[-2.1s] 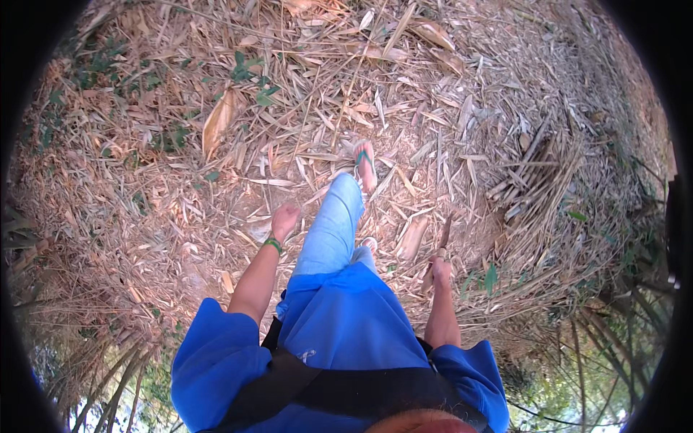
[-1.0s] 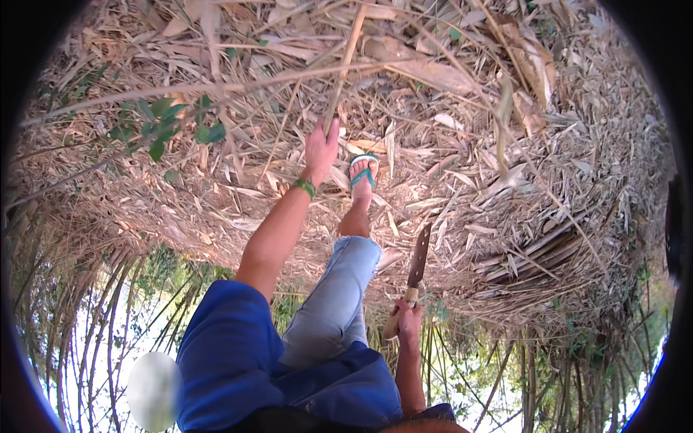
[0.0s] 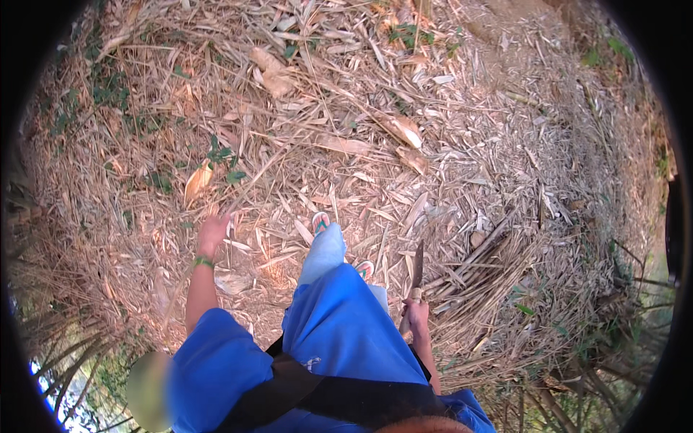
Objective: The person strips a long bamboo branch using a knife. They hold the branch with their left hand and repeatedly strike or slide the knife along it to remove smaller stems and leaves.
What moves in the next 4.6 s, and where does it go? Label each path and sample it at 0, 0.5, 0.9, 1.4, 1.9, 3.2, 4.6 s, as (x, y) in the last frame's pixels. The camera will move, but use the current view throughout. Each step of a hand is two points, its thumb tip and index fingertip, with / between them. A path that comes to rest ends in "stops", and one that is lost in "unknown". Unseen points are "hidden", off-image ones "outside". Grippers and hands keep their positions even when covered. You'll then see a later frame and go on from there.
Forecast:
wooden-handled knife: (417, 284) (410, 291) (403, 272) (433, 297) (500, 292) (335, 415) (399, 390)
thin dry bamboo branch: (276, 160) (186, 187) (115, 217) (434, 218) (515, 252) (531, 397) outside
left hand: (228, 213)/(219, 220) (203, 352)/(206, 363) (176, 332)/(178, 336) (323, 202)/(305, 196) (461, 206)/(458, 194) (605, 368)/(582, 400) outside
right hand: (406, 299)/(406, 304) (404, 308)/(404, 314) (400, 291)/(401, 294) (416, 315)/(419, 315) (477, 292)/(477, 293) (354, 409)/(350, 406) (406, 368)/(405, 363)

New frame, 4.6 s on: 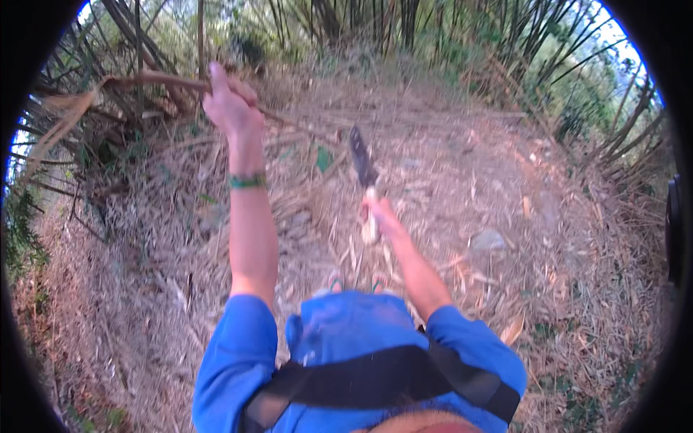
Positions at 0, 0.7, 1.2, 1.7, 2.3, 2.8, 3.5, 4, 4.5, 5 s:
wooden-handled knife: (367, 182) (391, 148) (309, 129) (271, 229) (254, 259) (323, 212) (368, 267) (380, 248) (399, 200) (401, 197)
thin dry bamboo branch: (244, 100) (174, 106) (205, 142) (235, 250) (269, 280) (264, 257) (260, 224) stops
left hand: (212, 66)/(224, 93) (72, 159)/(102, 116) (104, 169)/(134, 136) (182, 254)/(186, 259) (209, 274)/(212, 280) (209, 261)/(221, 272) (255, 316)/(261, 321) (228, 259)/(239, 266) (267, 255)/(269, 267) (279, 234)/(285, 246)
right hand: (361, 207)/(361, 210) (377, 183)/(378, 184) (308, 166)/(310, 161) (296, 251)/(296, 243) (262, 266)/(262, 259) (328, 235)/(335, 230) (368, 287)/(372, 288) (377, 263)/(379, 263) (399, 213)/(401, 213) (407, 209)/(410, 211)

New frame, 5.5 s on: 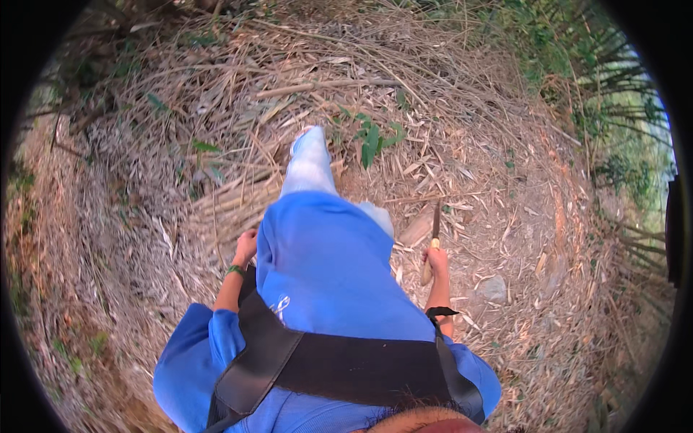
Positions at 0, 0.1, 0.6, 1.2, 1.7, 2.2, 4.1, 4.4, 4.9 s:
wooden-handled knife: (435, 238) (417, 211) (339, 172) (343, 190) (343, 192) (411, 274) (407, 357) (426, 384) (515, 313)
thick dry bamboo pole: (325, 84) (325, 84) (325, 84) (311, 86) (331, 85) (399, 101) (480, 206) (476, 237) (456, 205)
left hand: (263, 232)/(260, 233) (252, 204)/(248, 208) (279, 112)/(274, 106) (277, 106)/(273, 100) (291, 106)/(288, 106) (331, 125)/(327, 124) (423, 239)/(422, 238) (436, 277)/(433, 263) (417, 239)/(410, 231)
right hand: (425, 250)/(426, 252) (407, 227)/(407, 229) (330, 189)/(332, 188) (330, 202)/(333, 202) (330, 206)/(332, 208) (385, 284)/(387, 285) (392, 364)/(390, 366) (413, 391)/(411, 394) (501, 330)/(502, 329)

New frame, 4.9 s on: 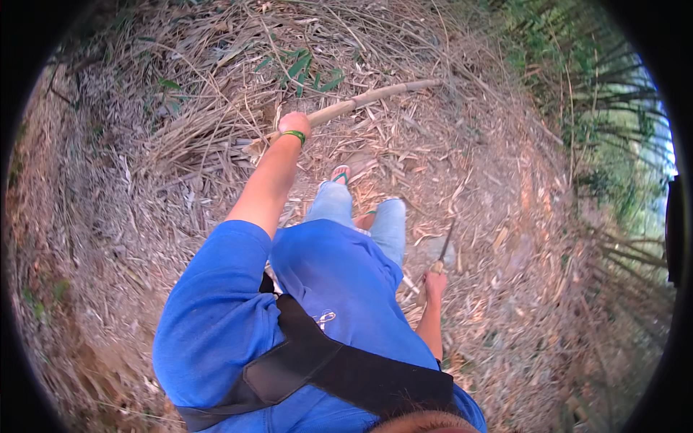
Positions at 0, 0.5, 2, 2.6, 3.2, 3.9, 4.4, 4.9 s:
wooden-handled knife: (443, 254) (363, 107) (386, 84) (394, 107) (449, 144) (459, 159) (422, 125) (402, 115)
thick dry bamboo pole: (352, 104) (324, 118) (314, 111) (320, 111) (329, 102) (337, 99) (340, 99) (331, 100)
left hand: (303, 130)/(299, 124) (301, 138)/(293, 128) (365, 226)/(367, 227) (227, 127)/(215, 137) unknown
right hand: (424, 274)/(427, 273) (390, 126)/(390, 117) (408, 94)/(412, 94) (413, 119)/(416, 116) (448, 160)/(450, 165) (459, 175)/(461, 179) (425, 141)/(427, 142) (418, 21)/(419, 17)

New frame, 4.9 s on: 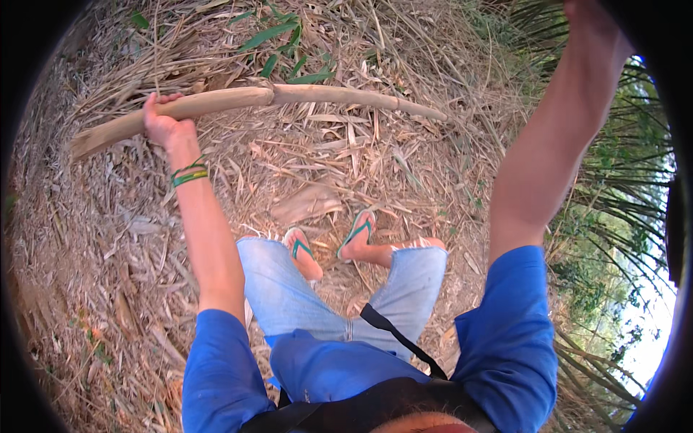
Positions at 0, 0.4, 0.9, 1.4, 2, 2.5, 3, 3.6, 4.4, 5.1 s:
wooden-handled knife: (390, 158) (376, 140) (369, 137) (373, 132) (460, 101) (374, 137) (409, 88) (364, 148) (360, 153) (356, 142)
thick dry bamboo pole: (271, 95) (267, 118) (263, 125) (267, 121) (272, 101) (271, 122) (264, 130) (258, 150) (257, 163) (258, 156)
left hand: (153, 94)/(159, 97) (161, 127)/(164, 132) (154, 141)/(162, 134) (160, 133)/(164, 134) (155, 103)/(158, 105) (162, 132)/(165, 127) (171, 134)/(172, 137) (181, 162)/(177, 163) (186, 175)/(182, 174) (180, 171)/(179, 175)
right hand: outside (374, 159)/(377, 155) (362, 156)/(370, 155) (361, 156)/(363, 158) (500, 84)/(490, 78) (359, 151)/(358, 151) (387, 103)/(396, 102) (357, 166)/(357, 167) stops

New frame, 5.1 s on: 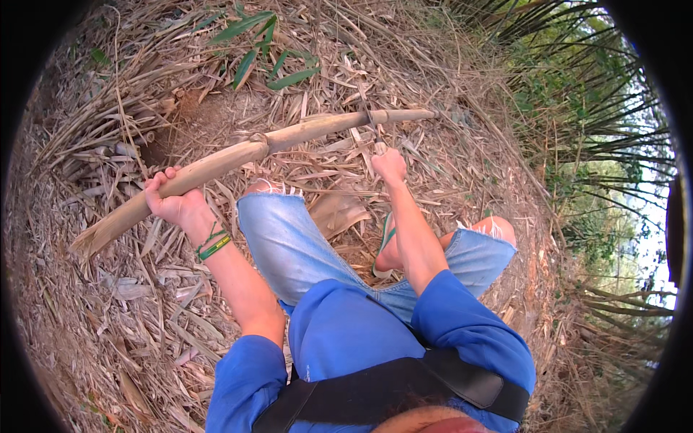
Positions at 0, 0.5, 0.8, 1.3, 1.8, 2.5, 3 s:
wooden-handled knife: (375, 130) (387, 133) (402, 128) (451, 102) (409, 93) (491, 77) (427, 109)
thick dry bamboo pole: (266, 144) (276, 120) (286, 103) outside (336, 4) (343, 16) (316, 76)
left hand: (157, 178)/(157, 186) (148, 148)/(149, 149) (137, 158)/(133, 128) unknown
right hand: (379, 159)/(386, 158) (386, 153)/(389, 150) (373, 149)/(376, 149) (426, 125)/(428, 129) (394, 122)/(396, 121) (465, 76)/(465, 70) (417, 130)/(421, 130)

